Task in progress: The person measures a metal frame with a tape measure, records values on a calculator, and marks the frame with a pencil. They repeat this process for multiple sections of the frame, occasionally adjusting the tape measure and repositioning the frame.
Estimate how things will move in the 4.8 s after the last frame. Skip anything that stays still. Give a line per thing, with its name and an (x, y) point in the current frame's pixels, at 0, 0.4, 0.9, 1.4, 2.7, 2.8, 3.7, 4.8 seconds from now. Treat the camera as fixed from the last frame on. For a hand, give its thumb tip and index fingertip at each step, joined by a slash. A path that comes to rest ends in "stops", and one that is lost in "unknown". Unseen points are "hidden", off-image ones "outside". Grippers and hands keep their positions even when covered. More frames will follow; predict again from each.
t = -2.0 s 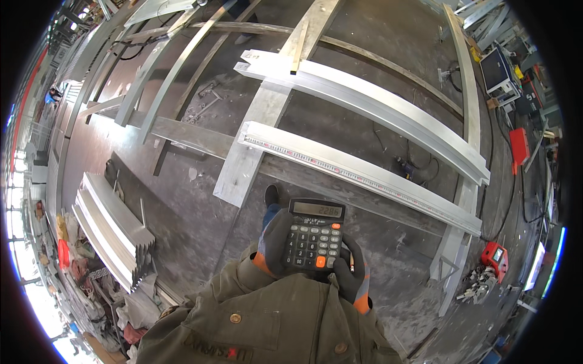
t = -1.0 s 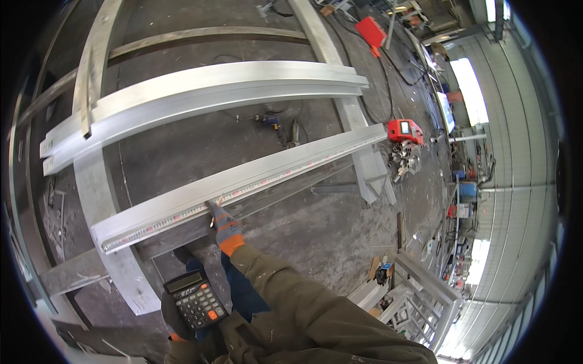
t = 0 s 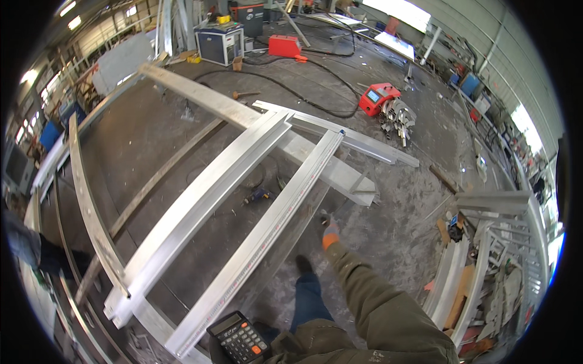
black calculator with orange keys: (239, 339) (269, 274) (301, 211) (305, 228) outside outside outside (246, 359)
wooden pencil: hidden hidden hidden hidden (242, 323) (244, 325) (259, 339) (263, 342)
left hand: (218, 332)/(230, 322) (241, 274)/(256, 268) (277, 209)/(292, 204) (278, 225)/(291, 218) outside outside outside/(222, 362) outside/(232, 358)
right hand: (327, 212)/(321, 216) (332, 159)/(337, 164) (333, 151)/(335, 155) (339, 148)/(339, 152) (234, 332)/(237, 333) (229, 331)/(234, 333) (251, 340)/(250, 339) (257, 343)/(255, 342)

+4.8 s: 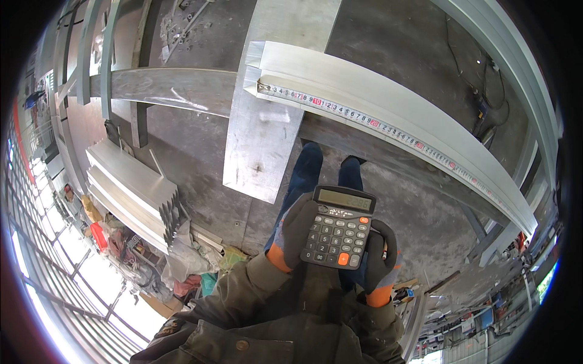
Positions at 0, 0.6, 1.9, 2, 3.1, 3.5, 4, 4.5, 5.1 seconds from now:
black calculator with orange keys: (338, 228) (335, 228) (345, 233) (346, 233) (381, 219) (377, 210) (376, 203) stops
wooden pencil: (385, 249) (382, 250) (377, 266) (378, 266) (437, 221) (438, 191) (422, 177) stops
left hand: (320, 219)/(326, 202) (315, 221)/(321, 202) (322, 216)/(335, 203) (324, 218)/(336, 204) (369, 193)/(374, 187) (369, 188)/(376, 152) (374, 182)/(377, 143) stops
right hand: (376, 235)/(373, 225) (371, 236)/(369, 225) (359, 267)/(374, 234) (361, 268)/(375, 235) (438, 218)/(431, 206) (432, 184)/(439, 174) (418, 170)/(424, 162) (410, 170)/(421, 161) (413, 170)/(420, 162)

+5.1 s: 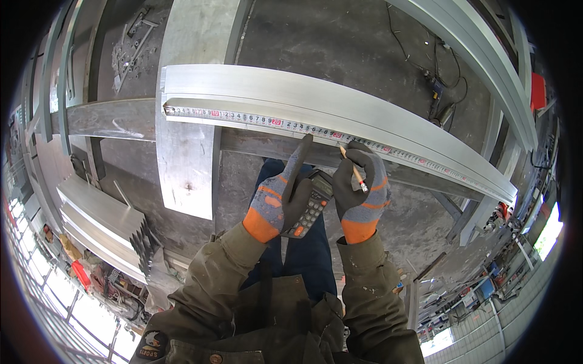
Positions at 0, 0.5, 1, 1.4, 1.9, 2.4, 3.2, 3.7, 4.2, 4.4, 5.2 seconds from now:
black calculator with orange keys: (311, 205) (313, 219) (313, 227) (341, 229) (363, 228) (352, 202) (349, 208) (348, 209) (349, 209) (349, 209) (354, 217)
wooden pencil: (353, 168) (383, 240) (342, 265) (381, 254) (422, 235) (414, 184) (383, 175) (382, 174) (383, 174) (382, 174) (392, 250)
left hand: (305, 184)/(301, 141) (296, 187)/(303, 177) (300, 192)/(308, 193) (325, 200)/(331, 199) (344, 205)/(348, 194) (347, 189)/(342, 160) (344, 188)/(339, 149) (344, 189)/(338, 150) (343, 188)/(339, 149) (346, 189)/(338, 150) (330, 191)/(335, 185)
right hand: (343, 163)/(348, 152) (374, 222)/(373, 209) (327, 260)/(333, 247) (383, 253)/(372, 245) (426, 232)/(415, 227) (414, 181)/(411, 172) (375, 172)/(382, 162) (370, 173)/(380, 163) (376, 171)/(382, 161) (376, 170)/(382, 161) (381, 242)/(379, 230)

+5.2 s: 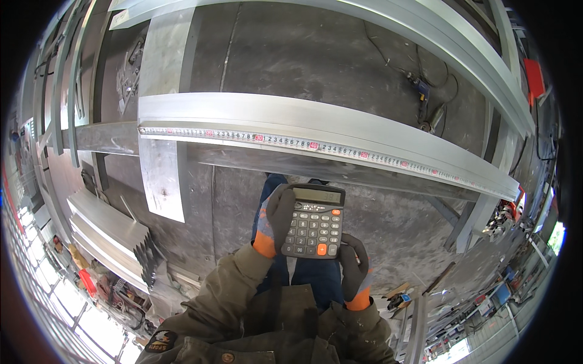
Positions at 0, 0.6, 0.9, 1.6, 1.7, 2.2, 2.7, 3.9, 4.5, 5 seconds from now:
black calculator with orange keys: (313, 222) (337, 225) (341, 228) (321, 223) (319, 222) (325, 221) (331, 215) (328, 220) (331, 217) (337, 218)
wooden pencil: (357, 257) (374, 256) (382, 257) (368, 258) (366, 257) (385, 228) (378, 188) (358, 180) (368, 195) (375, 250)
left hand: (287, 197)/(294, 191) (317, 195)/(325, 197) (320, 200)/(327, 196) (300, 192)/(307, 189) (299, 190)/(305, 188) (308, 193)/(311, 184) (326, 192)/(320, 155) (323, 194)/(320, 156) (324, 193)/(319, 155) (318, 189)/(312, 152)
right hand: (344, 247)/(342, 236) (363, 251)/(360, 241) (370, 250)/(362, 245) (357, 243)/(346, 239) (356, 242)/(345, 239) (388, 226)/(376, 217) (369, 186)/(375, 176) (351, 176)/(354, 168) (364, 190)/(366, 180) (365, 239)/(361, 232)

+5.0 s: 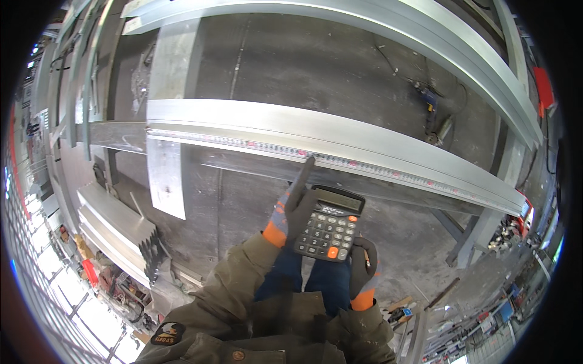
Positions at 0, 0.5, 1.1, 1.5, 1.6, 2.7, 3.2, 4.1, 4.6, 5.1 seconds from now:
black calculator with orange keys: (329, 225) (329, 223) (330, 223) (329, 223) (329, 224) (330, 222) (328, 223) (331, 215) (331, 215) (349, 223)
wooden pencil: (367, 259) (365, 258) (364, 259) (363, 259) (363, 259) (364, 258) (363, 259) (394, 258) (393, 248) (407, 226)
left hand: (312, 195)/(308, 159) (312, 194)/(307, 159) (311, 194)/(307, 159) (311, 194)/(305, 158) (310, 194)/(305, 159) (311, 194)/(307, 158) (309, 194)/(304, 159) (309, 190)/(298, 155) (310, 192)/(302, 157) (344, 201)/(343, 165)
right hand: (358, 248)/(354, 241) (354, 251)/(353, 242) (351, 252)/(353, 241) (346, 254)/(353, 241) (347, 254)/(352, 240) (347, 252)/(353, 239) (352, 251)/(351, 243) (381, 253)/(376, 249) (397, 245)/(386, 237) (401, 220)/(403, 213)

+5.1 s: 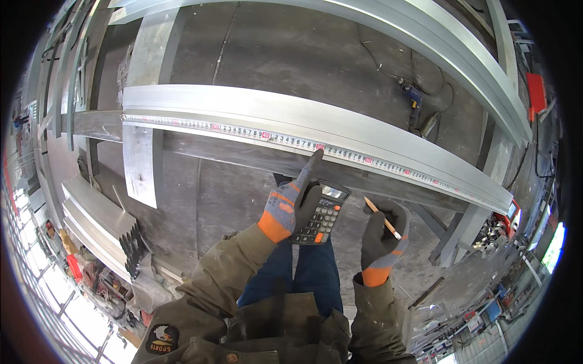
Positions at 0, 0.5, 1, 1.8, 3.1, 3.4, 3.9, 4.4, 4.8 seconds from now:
wooden pencil: (383, 218) (351, 182) (350, 182) (350, 180) (360, 264) (367, 262) (392, 255) (387, 257) (385, 257)
left hand: (314, 191)/(313, 153) (314, 193)/(314, 156) (314, 193)/(314, 155) (314, 194)/(312, 155) (305, 188)/(305, 147) stops
right hand: (375, 211)/(378, 204) (338, 179)/(348, 167) (343, 177)/(347, 168) (344, 174)/(347, 167) (347, 252)/(337, 249) (362, 248)/(353, 240) (385, 243)/(375, 237) (383, 246)/(371, 240) (380, 246)/(369, 240)

